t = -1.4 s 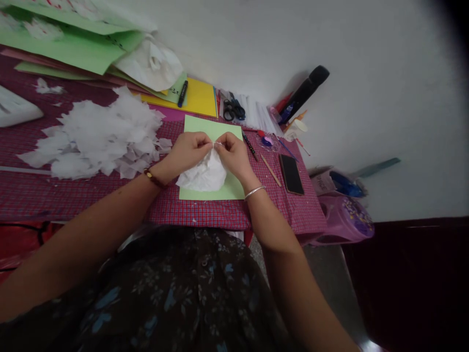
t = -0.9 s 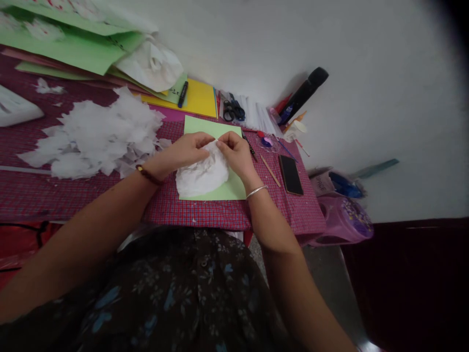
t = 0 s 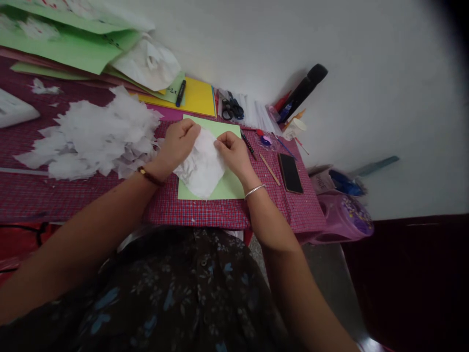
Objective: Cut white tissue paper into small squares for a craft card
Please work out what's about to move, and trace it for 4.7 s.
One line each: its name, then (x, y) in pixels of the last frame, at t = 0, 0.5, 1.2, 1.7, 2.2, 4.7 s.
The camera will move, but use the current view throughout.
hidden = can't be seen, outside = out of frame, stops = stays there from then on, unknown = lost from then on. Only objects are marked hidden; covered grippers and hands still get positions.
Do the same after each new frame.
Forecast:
white tissue paper sheet: (202, 164) (205, 168) (206, 170) (207, 172) (205, 166) (204, 145)

